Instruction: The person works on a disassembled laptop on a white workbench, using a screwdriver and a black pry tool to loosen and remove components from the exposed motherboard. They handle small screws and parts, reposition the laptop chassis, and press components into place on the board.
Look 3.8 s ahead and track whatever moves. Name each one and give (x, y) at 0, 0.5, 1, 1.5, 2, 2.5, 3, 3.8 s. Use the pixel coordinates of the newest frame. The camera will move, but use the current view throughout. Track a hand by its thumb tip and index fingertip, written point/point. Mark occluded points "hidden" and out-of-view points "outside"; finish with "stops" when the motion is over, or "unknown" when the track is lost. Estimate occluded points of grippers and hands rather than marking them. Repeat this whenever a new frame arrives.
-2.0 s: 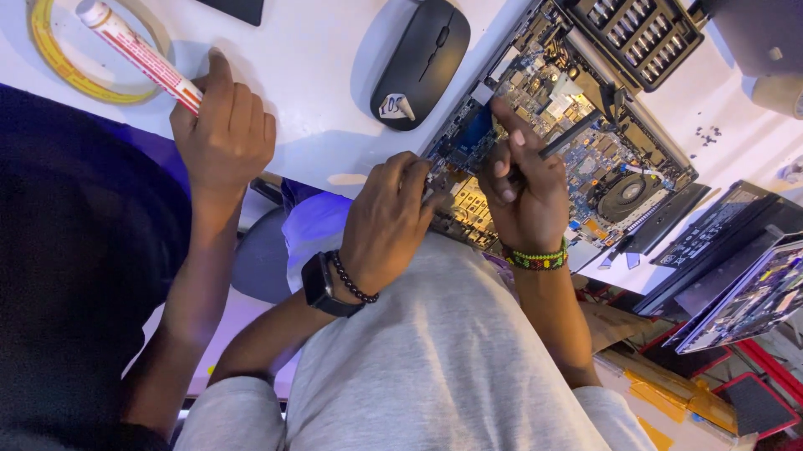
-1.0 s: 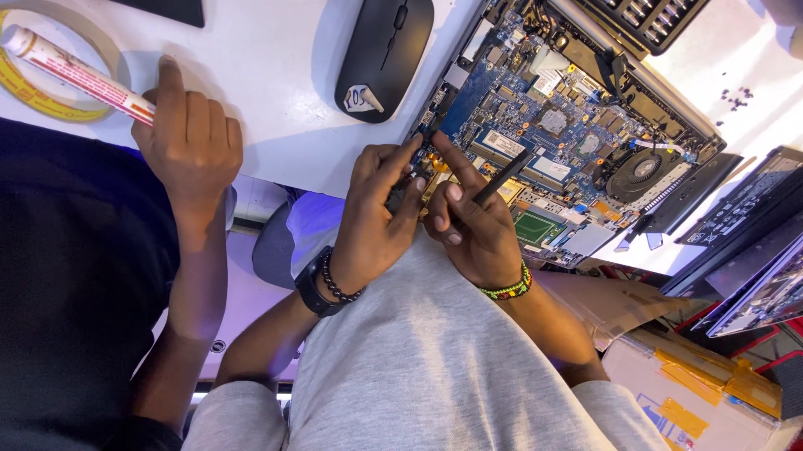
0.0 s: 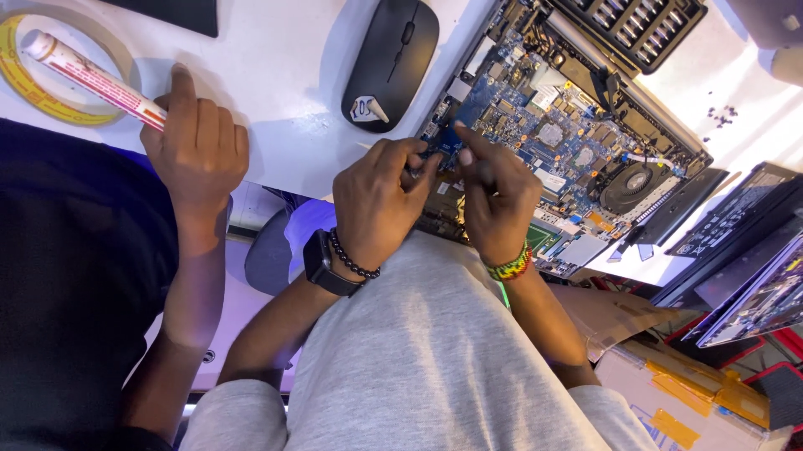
black precision screwdriver: (482, 142) (458, 100) (460, 89) (442, 107) (446, 107) (452, 114) (578, 117) (551, 140)
left hand: (436, 155)/(423, 148) (430, 147)/(417, 146) (427, 147)/(411, 155) (422, 147)/(409, 157) (421, 148)/(412, 150) (422, 147)/(412, 146) (426, 139)/(417, 145) (452, 109)/(450, 104)
right hand: (468, 151)/(461, 124) (453, 100)/(458, 82) (456, 93)/(451, 75) (472, 81)/(458, 77) (473, 75)/(453, 70) (465, 78)/(460, 75) (540, 86)/(547, 67) (496, 127)/(480, 78)

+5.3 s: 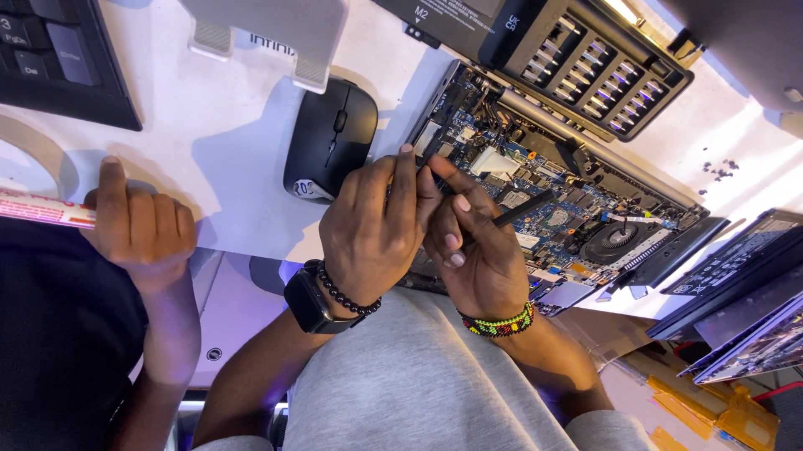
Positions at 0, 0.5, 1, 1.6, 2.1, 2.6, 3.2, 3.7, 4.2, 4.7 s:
black precision screwdriver: (508, 217) (507, 220) (509, 221) (507, 218) (608, 341) (737, 356) outside (501, 294) (517, 280) (587, 293)
long black plastic bracket strip: (437, 142) (438, 140) (424, 138) (409, 154) (522, 333) (720, 300) outside stops
left hand: (427, 165)/(411, 151) (423, 165)/(411, 149) (417, 173)/(398, 148) (419, 199)/(421, 173) (499, 358)/(512, 335) (605, 408)/(654, 361) (445, 323)/(448, 301) (428, 257)/(421, 242) (429, 250)/(419, 234) (317, 203)/(309, 195)
right hand: (459, 204)/(436, 159) (457, 201)/(440, 157) (454, 198)/(442, 157) (445, 191)/(435, 159) (554, 301)/(554, 291) (719, 301)/(741, 299) outside (509, 274)/(520, 266) (517, 277)/(528, 266) (666, 242)/(687, 249)

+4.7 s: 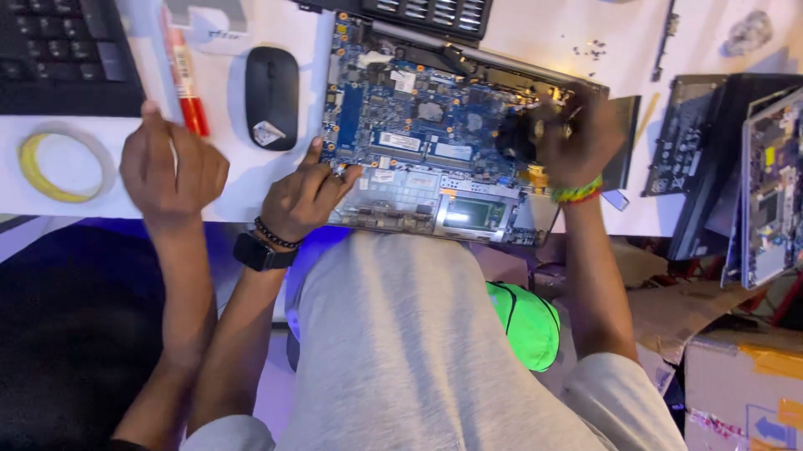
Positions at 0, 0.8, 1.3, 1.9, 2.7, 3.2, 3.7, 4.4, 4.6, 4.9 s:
black precision screwdriver: (493, 152) (595, 127) (468, 251) (374, 171) (367, 127) (410, 62) (462, 52) (418, 41) (413, 43) (402, 74)
long black plastic bracket strip: (666, 38) (634, 76) (330, 234) hidden hidden hidden hidden hidden hidden hidden
left hand: (261, 131)/(252, 122) (351, 190)/(350, 203) (315, 202)/(300, 200) (330, 205)/(310, 184) (325, 193)/(318, 186) (352, 144)/(349, 124) (361, 90)/(380, 72) (360, 53)/(382, 14) (360, 52)/(384, 16) (363, 15)/(379, 13)
right hand: (553, 107)/(565, 100) (577, 140)/(589, 134) (413, 232)/(419, 214) (383, 169)/(371, 150) (374, 110)/(349, 75) (422, 65)/(388, 14) (450, 38)/(437, 45) (395, 38)/(411, 36) (390, 39)/(405, 39) (401, 63)/(390, 61)

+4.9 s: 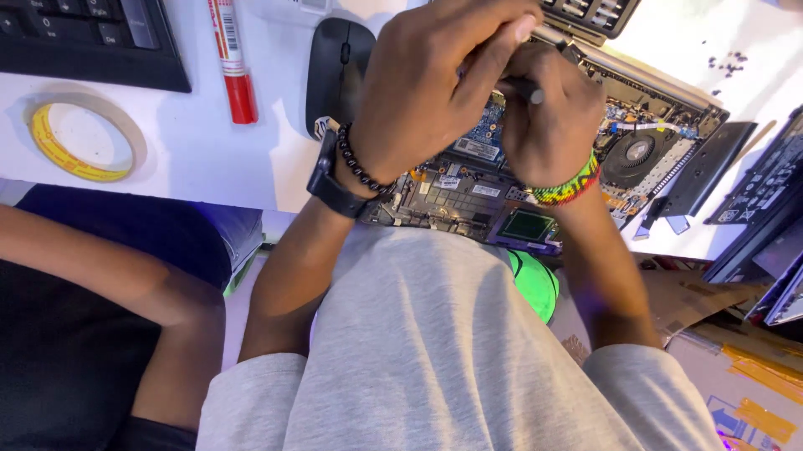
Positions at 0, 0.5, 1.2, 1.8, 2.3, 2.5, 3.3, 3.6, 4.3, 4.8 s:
black precision screwdriver: (524, 90) hidden hidden (535, 85) (533, 89) hidden hidden hidden (730, 168) (783, 239)
left hand: (527, 43)/(540, 31) (521, 78)/(581, 73) (581, 95)/(576, 64) (529, 71)/(578, 72) (534, 78)/(576, 64) (609, 105)/(576, 46) (588, 102)/(532, 66) (603, 120)/(500, 90) (633, 132)/(661, 120) (675, 53)/(725, 58)
right hand: (527, 75)/(513, 71) (543, 51)/(535, 40) (542, 46)/(516, 35) (502, 96)/(513, 53) (508, 78)/(518, 55) (534, 59)/(535, 62) (515, 55)/(525, 29) (539, 40)/(538, 51) (713, 173)/(732, 158) (777, 240)/(793, 238)

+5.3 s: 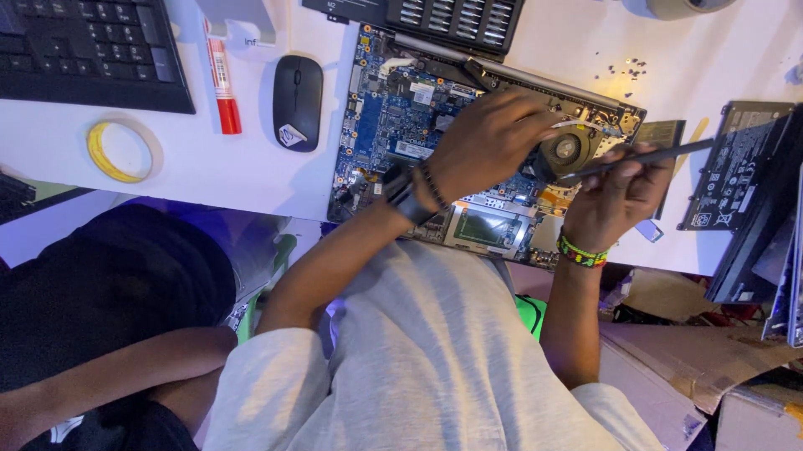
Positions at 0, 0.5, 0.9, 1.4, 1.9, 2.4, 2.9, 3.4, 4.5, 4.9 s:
black precision screwdriver: (637, 159) (403, 151) (394, 162) (446, 74) (440, 82) hidden hidden hidden hidden hidden
left hand: (546, 128)/(558, 112) (362, 139)/(356, 124) (370, 168)/(360, 147) (397, 156)/(406, 138) (400, 155)/(406, 137) (435, 85)/(481, 74) (457, 84)/(442, 81) (459, 69)/(441, 73) (437, 83)/(431, 82) (451, 77)/(438, 88)
right hand: (634, 162)/(637, 151) (392, 155)/(396, 121) (395, 162)/(394, 141) (436, 67)/(442, 68) (429, 73)/(434, 78) (496, 89)/(500, 104) (451, 85)/(452, 91) (466, 72)/(463, 91) (452, 73)/(455, 93) (443, 66)/(439, 77)

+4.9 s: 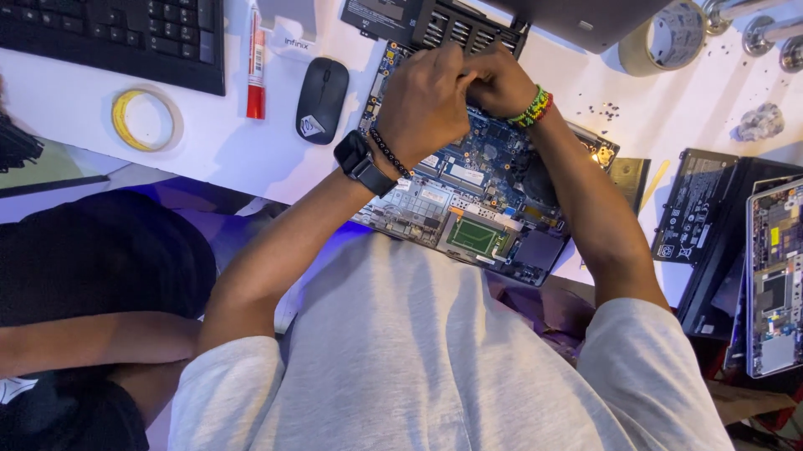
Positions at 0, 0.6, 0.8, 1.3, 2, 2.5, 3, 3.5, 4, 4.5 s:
left hand: (466, 75)/(456, 79) (473, 70)/(460, 73) (475, 76)/(455, 79) (468, 81)/(490, 60) (366, 144)/(374, 139) (358, 154)/(369, 147) (356, 158)/(369, 151) (377, 136)/(379, 127) (443, 77)/(454, 71) (458, 73)/(465, 61)
right hand: (454, 79)/(450, 87) (455, 81)/(451, 95) (459, 80)/(449, 90) (455, 92)/(459, 89) (459, 97)/(448, 86) (452, 95)/(455, 92) (475, 102)/(468, 90) (439, 91)/(447, 97) (412, 54)/(427, 19) unknown

